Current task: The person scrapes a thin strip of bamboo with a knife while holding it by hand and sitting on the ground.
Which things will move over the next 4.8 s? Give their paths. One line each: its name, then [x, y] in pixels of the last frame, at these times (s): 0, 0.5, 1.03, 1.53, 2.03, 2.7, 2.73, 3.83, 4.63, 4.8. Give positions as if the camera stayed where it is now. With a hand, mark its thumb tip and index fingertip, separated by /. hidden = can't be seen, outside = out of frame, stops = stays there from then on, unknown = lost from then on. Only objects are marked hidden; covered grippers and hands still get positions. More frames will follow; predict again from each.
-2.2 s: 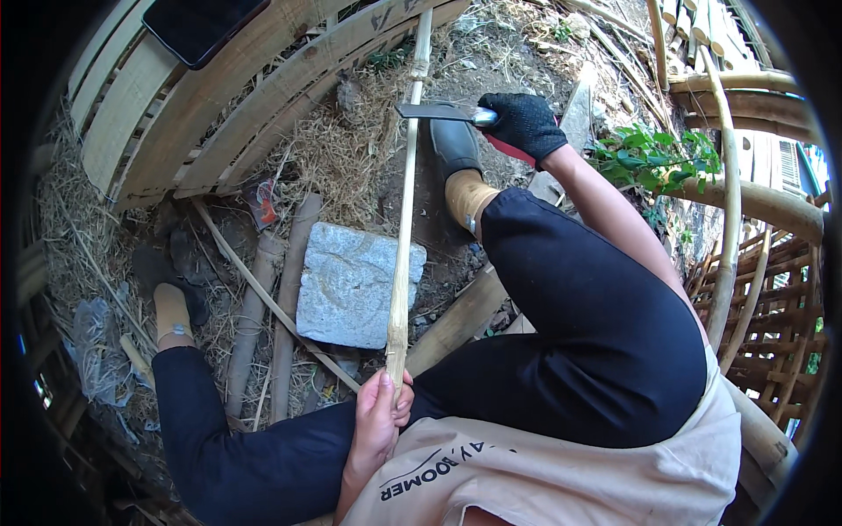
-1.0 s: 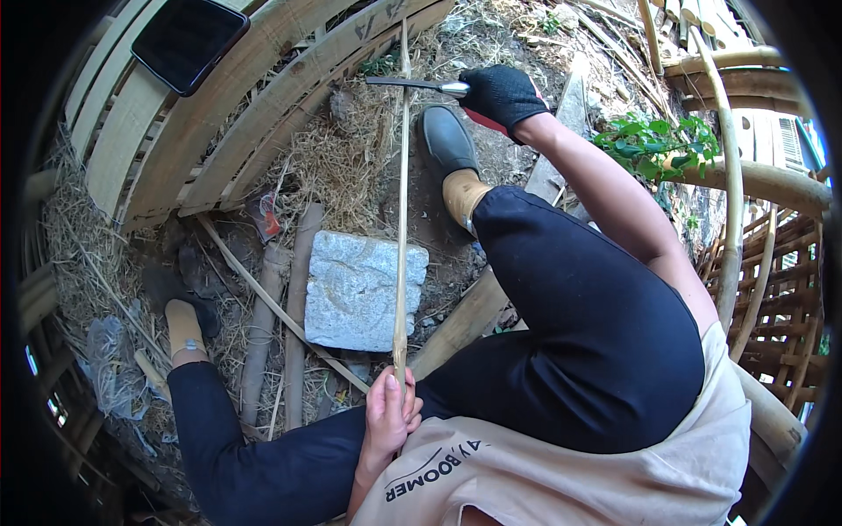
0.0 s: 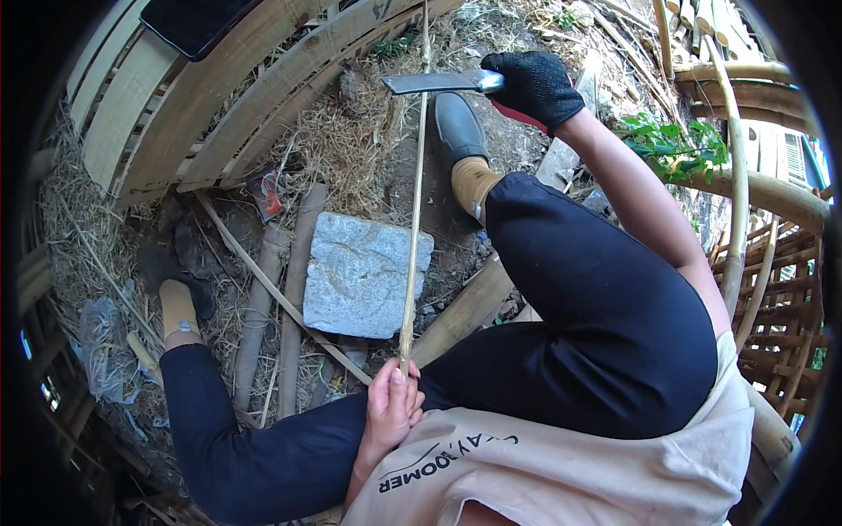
thin bamboo strip: [415, 210] [421, 209] [420, 210] [418, 212] [415, 210] [343, 231] [344, 230] hidden [351, 224] [352, 228]
metal-handled knife: [458, 82] [457, 72] [467, 79] [461, 86] [462, 65] [381, 196] [380, 199] [383, 233] [373, 107] [373, 195]
right hand: [495, 83]/[489, 76] [493, 83]/[490, 73] [505, 88]/[501, 78] [492, 97]/[491, 87] [482, 88]/[485, 75] [418, 203]/[422, 182] [418, 206]/[422, 186] [426, 202]/[421, 194] [409, 122]/[418, 106] [411, 186]/[412, 167]

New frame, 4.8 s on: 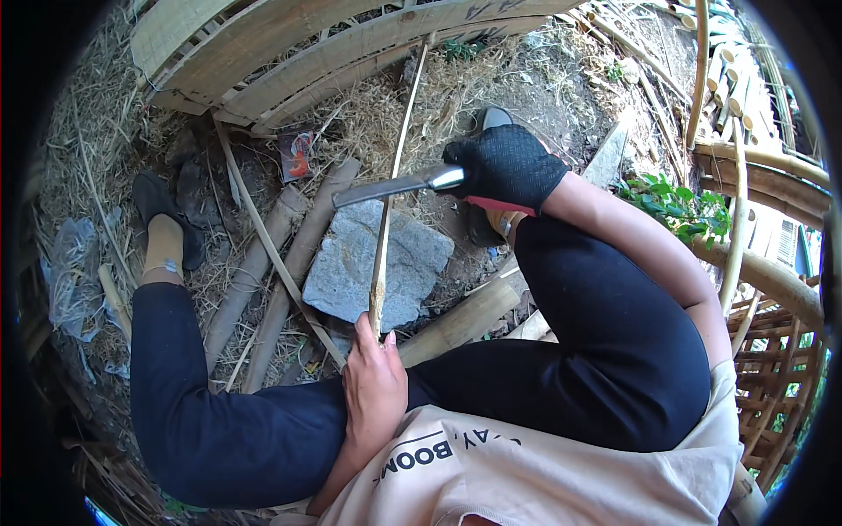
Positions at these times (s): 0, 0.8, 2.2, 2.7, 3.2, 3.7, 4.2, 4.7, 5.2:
metal-handled knife: [416, 181] [462, 91] [430, 124] [422, 136] [432, 109] [445, 92] [422, 118] [430, 128] [406, 162]
left hand: [389, 339]/[370, 313] [395, 335]/[381, 323] [391, 334]/[381, 328] [392, 334]/[378, 326] [392, 335]/[375, 323] [400, 335]/[377, 324] [398, 340]/[379, 333] [397, 343]/[377, 335] [392, 346]/[368, 332]
right hand: [458, 183]/[462, 165] [494, 115]/[493, 111] [469, 129]/[466, 124] [467, 146]/[463, 140] [475, 114]/[473, 108] [489, 100]/[486, 97] [476, 113]/[473, 111] [478, 122]/[472, 115] [453, 143]/[448, 135]

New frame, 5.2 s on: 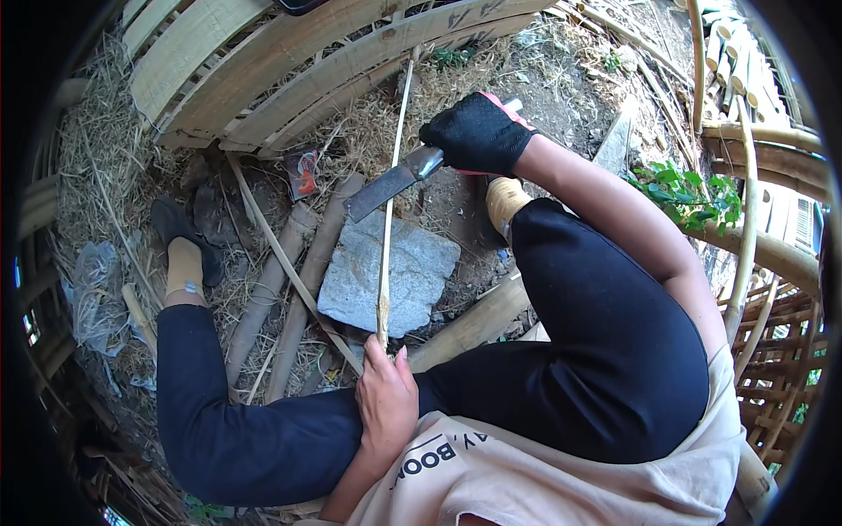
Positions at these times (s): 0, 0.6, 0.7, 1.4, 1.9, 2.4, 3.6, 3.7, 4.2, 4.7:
thin bamboo strip: [388, 214] [380, 217] [381, 214] [388, 218] [398, 219] [403, 216] [415, 212] [414, 213] [413, 215] [405, 213]
metal-handled knife: [405, 174] [400, 162] [398, 164] [437, 91] [442, 93] [449, 97] [469, 87] [473, 95] [483, 87] [459, 110]
left hand: [401, 351]/[378, 338] [363, 324]/[384, 347] [365, 326]/[385, 349] [367, 331]/[390, 359] [377, 351]/[389, 374] [384, 352]/[392, 373] [391, 352]/[401, 376] [392, 350]/[402, 376] [392, 345]/[403, 369] [387, 346]/[396, 369]
right hand: [449, 152]/[443, 145] [450, 156]/[444, 144] [447, 156]/[441, 145] [473, 89]/[471, 83] [475, 110]/[474, 102] [479, 114]/[480, 105] [481, 114]/[485, 105] [480, 116]/[485, 104] [483, 112]/[491, 100] [476, 131]/[482, 119]

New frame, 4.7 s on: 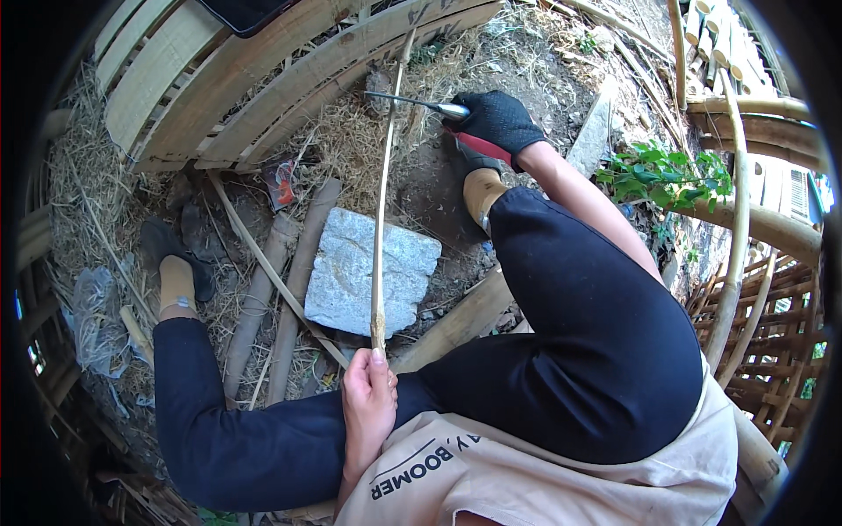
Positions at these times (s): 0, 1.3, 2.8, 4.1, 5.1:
metal-handled knife: [429, 105] [405, 181] [404, 233] [413, 167] [429, 141]
left hand: [373, 348]/[384, 370] [385, 347]/[381, 352] [396, 350]/[386, 338] [391, 352]/[388, 341] [390, 354]/[386, 342]
right hand: [448, 124]/[454, 112] [444, 167]/[441, 159] [454, 209]/[447, 200] [456, 163]/[452, 154] [469, 142]/[461, 131]

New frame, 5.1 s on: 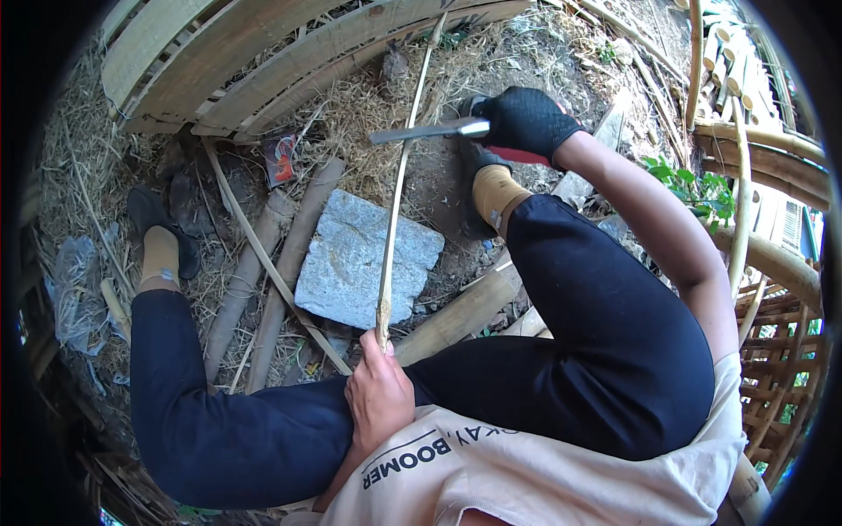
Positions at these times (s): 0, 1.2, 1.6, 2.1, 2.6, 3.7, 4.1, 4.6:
metal-handled knife: [445, 129] [425, 208] [427, 172] [481, 100] [420, 183] [418, 183] [423, 127] [439, 169]
left hand: [385, 349]/[381, 335] [385, 342]/[380, 335] [384, 341]/[384, 339] [381, 346]/[377, 342] [384, 344]/[385, 339] [387, 339]/[395, 342] [382, 338]/[386, 341] [389, 339]/[396, 344]
right hand: [487, 135]/[479, 123] [468, 193]/[460, 183] [469, 164]/[460, 155] [514, 103]/[516, 97] [466, 175]/[459, 165] [463, 178]/[458, 166] [464, 119]/[456, 111] [482, 158]/[474, 146]

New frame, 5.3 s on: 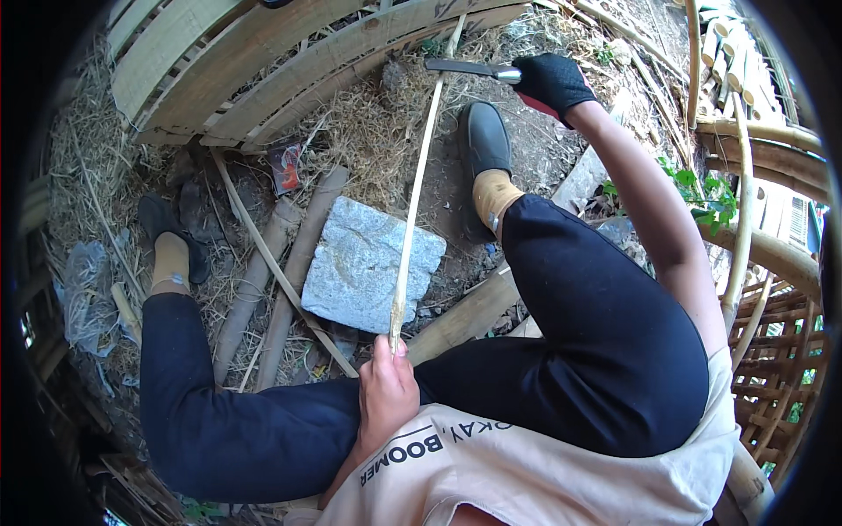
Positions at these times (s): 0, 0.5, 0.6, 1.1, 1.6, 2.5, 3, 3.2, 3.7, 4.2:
thin bamboo strip: [413, 208] [411, 207] [414, 207] [408, 199] [403, 197] [396, 200] [399, 208] stops
metal-handled knife: [484, 70] [432, 170] [440, 154] [449, 129] [452, 117] [430, 189] [427, 160] [431, 181] [451, 94] [434, 181]
right hand: [514, 84]/[514, 77] [475, 170]/[466, 163] [479, 161]/[471, 155] [484, 131]/[481, 126] [489, 119]/[481, 112] [470, 152]/[460, 144] [469, 154]/[461, 147] [474, 180]/[467, 173] [490, 113]/[490, 107] [471, 184]/[468, 176]

